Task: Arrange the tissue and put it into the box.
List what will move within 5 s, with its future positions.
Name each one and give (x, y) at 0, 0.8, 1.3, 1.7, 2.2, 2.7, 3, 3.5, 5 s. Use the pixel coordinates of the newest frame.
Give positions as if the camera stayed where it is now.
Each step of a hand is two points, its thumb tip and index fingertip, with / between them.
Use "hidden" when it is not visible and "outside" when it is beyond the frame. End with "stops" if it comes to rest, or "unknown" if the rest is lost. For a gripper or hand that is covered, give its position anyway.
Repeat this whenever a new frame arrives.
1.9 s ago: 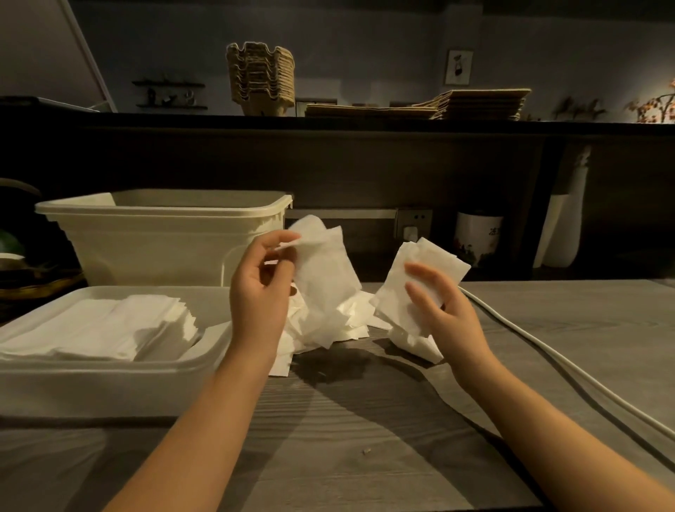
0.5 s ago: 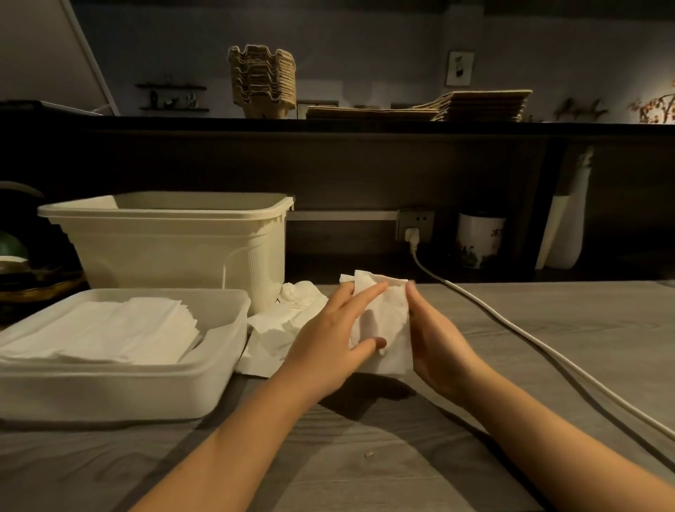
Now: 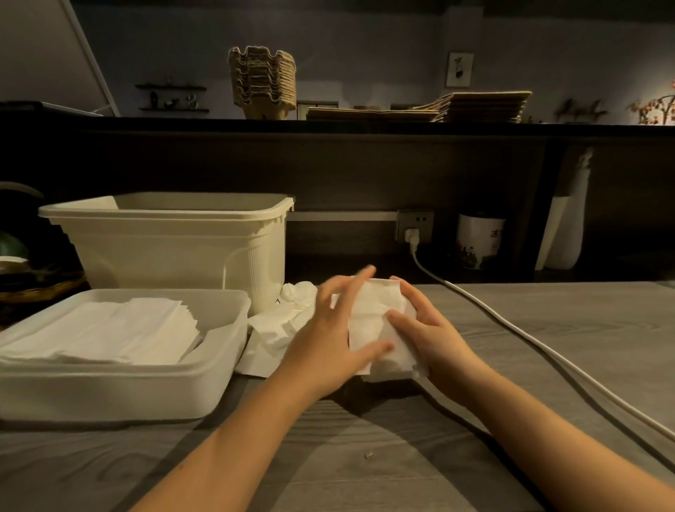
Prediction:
stack of white tissues: (380, 327) (368, 330) (378, 343) (377, 351) (368, 348) (371, 351) (373, 353) (376, 349) (368, 353)
left hand: (392, 336)/(375, 264) (347, 289)/(350, 279) (366, 340)/(369, 290) (369, 342)/(376, 306) (355, 353)/(342, 308) (361, 350)/(347, 292) (361, 342)/(363, 315) (354, 337)/(363, 312) (355, 345)/(351, 319)
right hand: (384, 305)/(389, 269) (370, 342)/(379, 271) (385, 336)/(372, 296) (382, 333)/(373, 298) (390, 341)/(394, 337) (381, 354)/(386, 345) (377, 351)/(378, 330) (383, 338)/(374, 311) (395, 347)/(395, 342)

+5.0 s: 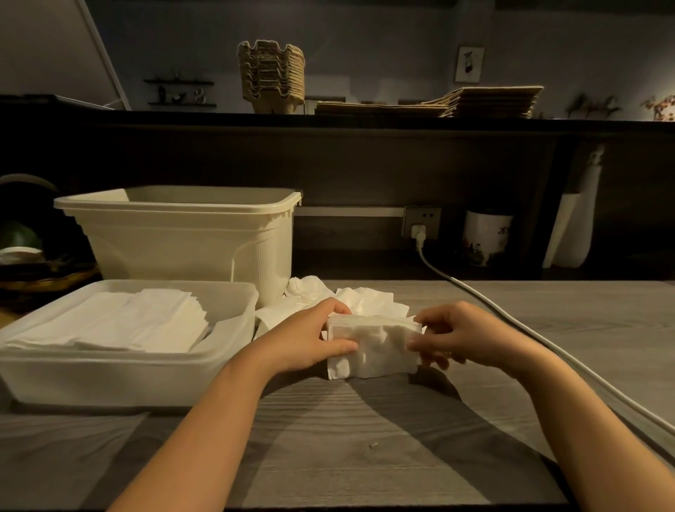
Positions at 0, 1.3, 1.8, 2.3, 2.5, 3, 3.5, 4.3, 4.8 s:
left hand: (361, 338)/(357, 312) (370, 345)/(373, 321) (358, 352)/(364, 331) (371, 362)/(375, 318) (369, 355)/(371, 330) (374, 345)/(380, 312) (357, 326)/(359, 310) (368, 333)/(366, 330) (363, 328)/(362, 323)
right hand: (401, 341)/(400, 335) (380, 350)/(369, 314) (382, 351)/(378, 336) (384, 363)/(374, 326) (385, 356)/(377, 318) (382, 352)/(374, 318) (396, 335)/(396, 321) (389, 342)/(386, 328) (388, 338)/(385, 331)

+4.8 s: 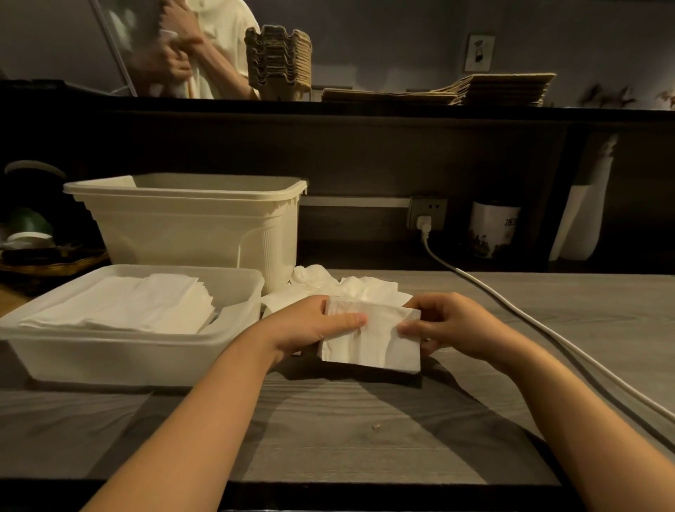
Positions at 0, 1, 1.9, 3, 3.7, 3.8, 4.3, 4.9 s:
stack of white tissues: (371, 335) (312, 280) (176, 245) (191, 289) (165, 286) stops
left hand: (368, 315)/(367, 311) (308, 274)/(309, 273) (212, 256)/(214, 255) (209, 297)/(223, 302) (232, 298)/(241, 289) (225, 295)/(233, 285) (256, 284)/(259, 276) (343, 318)/(339, 291)
right hand: (392, 325)/(389, 318) (346, 300)/(338, 297) (303, 290)/(296, 294) (295, 296)/(286, 303) (290, 298)/(281, 309) (292, 298)/(283, 308) (336, 279)/(325, 283) (371, 267)/(361, 271)

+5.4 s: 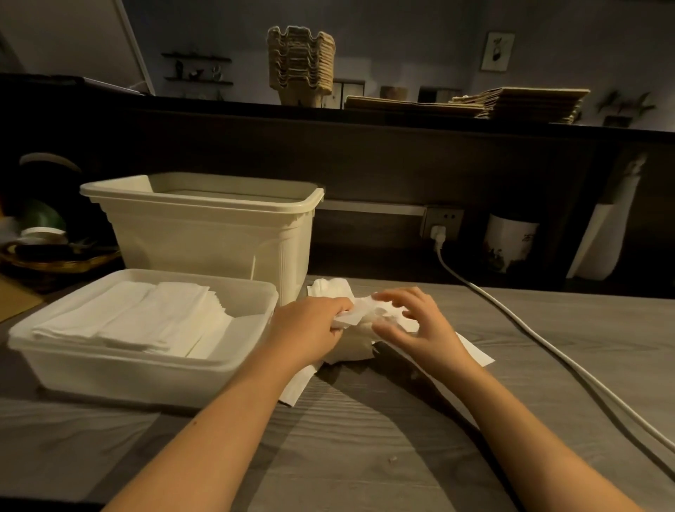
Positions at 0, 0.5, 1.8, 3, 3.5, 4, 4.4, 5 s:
white folded tissue: (356, 314) (353, 293) (412, 302) (389, 314) (424, 296) (435, 294) stops
white folded tissue: hidden (374, 355) (374, 355) (374, 355) (374, 355) (377, 341) (363, 314) (356, 301)
left hand: (340, 314)/(354, 313) (352, 286)/(345, 304) (397, 328)/(394, 323) (356, 296)/(385, 283) (378, 333)/(369, 312) (363, 343)/(383, 318) (360, 297)/(360, 279) (356, 288)/(359, 270)
right hand: (369, 320)/(369, 294) (375, 315)/(370, 306) (429, 283)/(416, 286) (419, 278)/(394, 298) (433, 287)/(447, 259) (441, 289)/(445, 265) (438, 289)/(440, 269) (442, 285)/(440, 283)

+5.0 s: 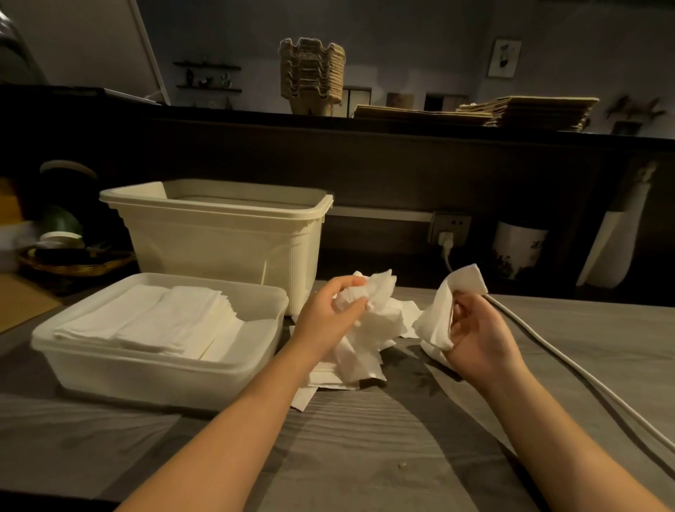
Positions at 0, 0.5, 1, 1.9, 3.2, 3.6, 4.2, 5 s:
white folded tissue: (447, 304) (453, 308) (399, 349) (402, 350) (448, 300) (409, 345) (400, 339) (401, 341)
white folded tissue: (371, 306) (370, 295) (385, 314) (379, 301) (363, 286) (374, 286) (389, 281) (369, 277)
left hand: (366, 293)/(368, 276) (368, 291)/(358, 265) (385, 300)/(387, 299) (354, 280)/(354, 271) (359, 278)/(351, 275) (374, 297)/(377, 271) (373, 291)/(385, 269) (366, 294)/(359, 250)
right hand: (451, 292)/(449, 289) (443, 288)/(432, 293) (383, 319)/(381, 316) (394, 316)/(389, 317) (450, 286)/(439, 282) (406, 322)/(393, 321) (405, 322)/(389, 324) (402, 313)/(392, 319)

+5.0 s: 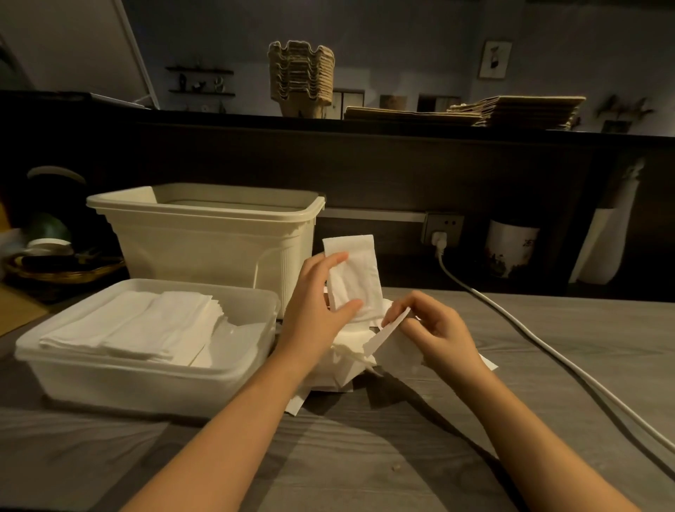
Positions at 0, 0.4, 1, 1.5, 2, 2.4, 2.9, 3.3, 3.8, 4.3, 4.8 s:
white folded tissue: (393, 342) (412, 311) (399, 311) (405, 313) (390, 318) (340, 292) (340, 294) (349, 299) (371, 306) (361, 307) (365, 310)
white folded tissue: (354, 279) (369, 281) (390, 287) (402, 307) (388, 315) (340, 292) (340, 294) (349, 299) (371, 306) (361, 307) (365, 310)
curled white tissue: (486, 362) (486, 362) (486, 362) (486, 362) (486, 362) (486, 362) (438, 359) (429, 340) (403, 348) (397, 320) (417, 312)
left hand: (358, 295)/(350, 252) (373, 307)/(368, 257) (370, 329)/(396, 261) (395, 340)/(396, 270) (389, 311)/(404, 285) (341, 282)/(349, 270) (335, 279)/(347, 269) (349, 286)/(359, 272) (393, 299)/(392, 312) (372, 299)/(377, 309) (378, 315)/(387, 308)
right hand: (394, 314)/(384, 320) (416, 291)/(408, 281) (408, 293)/(405, 286) (413, 293)/(418, 280) (401, 299)/(406, 282) (436, 329)/(441, 310) (444, 348)/(450, 348) (423, 313)/(417, 304) (394, 317)/(388, 290) (401, 309)/(392, 297) (435, 283)/(429, 279)

